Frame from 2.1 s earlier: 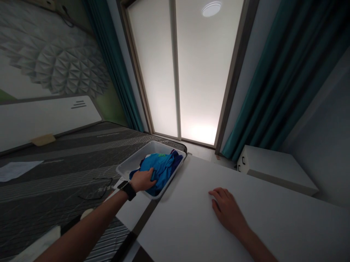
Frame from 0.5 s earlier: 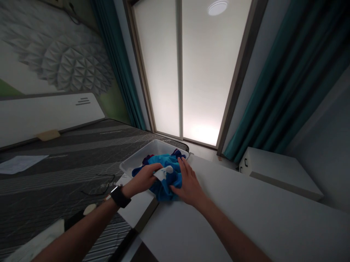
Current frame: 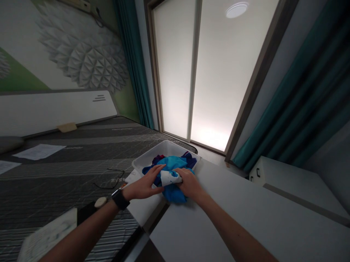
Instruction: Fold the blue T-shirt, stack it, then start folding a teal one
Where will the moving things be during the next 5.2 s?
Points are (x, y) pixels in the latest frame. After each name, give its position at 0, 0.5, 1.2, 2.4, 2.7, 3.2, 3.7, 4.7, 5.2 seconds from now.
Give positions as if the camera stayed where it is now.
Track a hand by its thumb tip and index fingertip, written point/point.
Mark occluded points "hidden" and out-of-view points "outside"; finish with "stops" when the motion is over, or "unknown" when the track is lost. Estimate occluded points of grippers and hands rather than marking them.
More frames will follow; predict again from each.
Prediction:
teal T-shirt: (173, 179) (177, 173) (184, 182) (214, 225) (213, 228) (220, 238) (222, 236) (246, 220) (250, 223)
left hand: (164, 190)/(168, 169) (170, 166)/(173, 161) (169, 198)/(173, 183) (198, 218)/(201, 207) (207, 238)/(207, 216) (196, 213)/(200, 216) (204, 255)/(214, 229) (224, 217)/(239, 211) (219, 207)/(228, 196)
right hand: (176, 179)/(171, 175) (178, 170)/(182, 155) (187, 169)/(182, 165) (222, 203)/(227, 186) (220, 209)/(217, 193) (254, 224)/(248, 206) outside/(241, 228) (305, 250)/(291, 227) (283, 251)/(265, 222)

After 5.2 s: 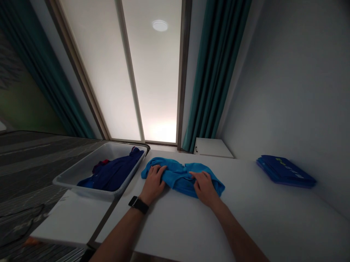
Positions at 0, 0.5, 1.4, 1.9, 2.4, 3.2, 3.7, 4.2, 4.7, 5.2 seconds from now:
teal T-shirt: (182, 177) (180, 175) (188, 157) (191, 142) (192, 144) (195, 160) (195, 176) (196, 180) (193, 177) (195, 173)
left hand: (163, 178)/(167, 167) (164, 176)/(168, 170) (174, 153)/(177, 156) (178, 132)/(181, 135) (175, 137)/(175, 141) (173, 165)/(176, 163) (165, 196)/(170, 195) (185, 181)/(191, 174) (186, 178)/(187, 169) (202, 205)/(207, 201)
right hand: (198, 182)/(189, 171) (205, 179)/(199, 178) (208, 173)/(204, 175) (210, 138)/(208, 138) (211, 139)/(207, 139) (215, 166)/(213, 169) (224, 198)/(222, 203) (216, 182)/(206, 178) (206, 179)/(202, 173) (226, 203)/(217, 203)

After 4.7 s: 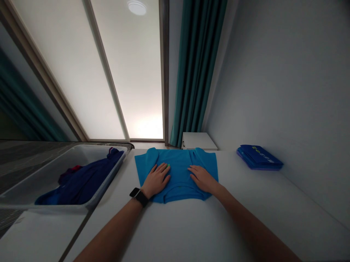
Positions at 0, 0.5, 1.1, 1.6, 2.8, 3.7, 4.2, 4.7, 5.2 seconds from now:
teal T-shirt: (178, 174) (179, 170) (179, 170) (180, 173) (179, 180) (180, 182) (178, 175) (177, 176) (178, 178)
left hand: (170, 176)/(172, 167) (187, 202)/(191, 198) (178, 197)/(179, 199) (171, 180)/(176, 174) (169, 180)/(169, 168) (174, 192)/(177, 176) (183, 205)/(187, 185) (185, 213)/(186, 186) (191, 220)/(190, 209)
right hand: (191, 174)/(187, 169) (210, 196)/(202, 197) (205, 194)/(198, 196) (196, 181)/(193, 174) (194, 179)/(191, 170) (194, 184)/(191, 173) (187, 193)/(182, 181) (185, 195)/(181, 180) (199, 202)/(196, 203)

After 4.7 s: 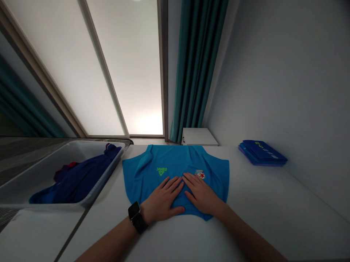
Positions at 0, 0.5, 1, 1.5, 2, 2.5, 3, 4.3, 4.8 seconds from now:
teal T-shirt: (177, 172) (177, 175) (177, 177) (177, 176) (177, 174) (175, 175) (174, 182) stops
left hand: (186, 211)/(186, 184) (191, 219)/(190, 207) (192, 211)/(188, 212) (189, 208)/(194, 207) (184, 203)/(189, 186) (184, 202)/(188, 185) (156, 173)/(155, 163) (142, 145)/(142, 145) (147, 152)/(146, 150)
right hand: (185, 192)/(181, 177) (199, 200)/(197, 201) (209, 218)/(207, 218) (212, 214)/(202, 208) (206, 207)/(199, 197) (185, 171)/(178, 167) (177, 171)/(174, 162) (178, 172)/(175, 163) (179, 173)/(177, 163)

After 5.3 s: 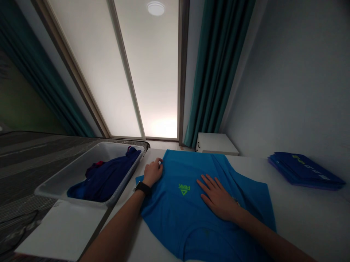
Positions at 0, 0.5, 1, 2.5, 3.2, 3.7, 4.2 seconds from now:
teal T-shirt: (196, 200) (197, 198) (196, 196) (196, 194) (197, 196) (198, 196) (201, 194)
left hand: (161, 164)/(162, 162) (161, 165)/(163, 162) (162, 160)/(163, 157) (171, 154)/(173, 150) (169, 154)/(167, 148) (168, 152)/(167, 148) (204, 156)/(207, 153)
right hand: (201, 195)/(197, 181) (177, 163)/(177, 155) (174, 163)/(175, 156) (179, 163)/(179, 156) (187, 164)/(187, 156) (195, 169)/(193, 161) (209, 164)/(204, 162)

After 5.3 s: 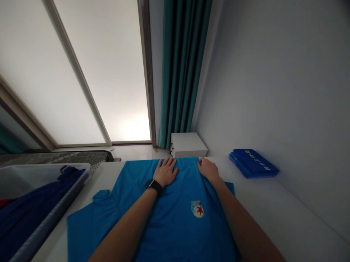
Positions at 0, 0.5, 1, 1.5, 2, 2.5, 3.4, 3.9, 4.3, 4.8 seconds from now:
teal T-shirt: (167, 207) (167, 208) (166, 210) (165, 210) (162, 214) (163, 212) (161, 211) (161, 212) (161, 214) (165, 213)
left hand: (178, 168)/(177, 160) (175, 168)/(173, 160) (172, 169)/(169, 160) (169, 169)/(165, 160) (150, 165)/(150, 159) (124, 164)/(124, 165) (120, 169)/(119, 164) (142, 173)/(141, 164) (130, 168)/(125, 161) (139, 172)/(135, 163)
right hand: (199, 162)/(200, 163) (211, 160)/(209, 159) (193, 167)/(190, 165) (205, 167)/(203, 162) (199, 165)/(200, 161) (197, 163)/(192, 164) (200, 165)/(197, 159) (179, 171)/(180, 162) (179, 173)/(180, 163) (182, 173)/(185, 163)

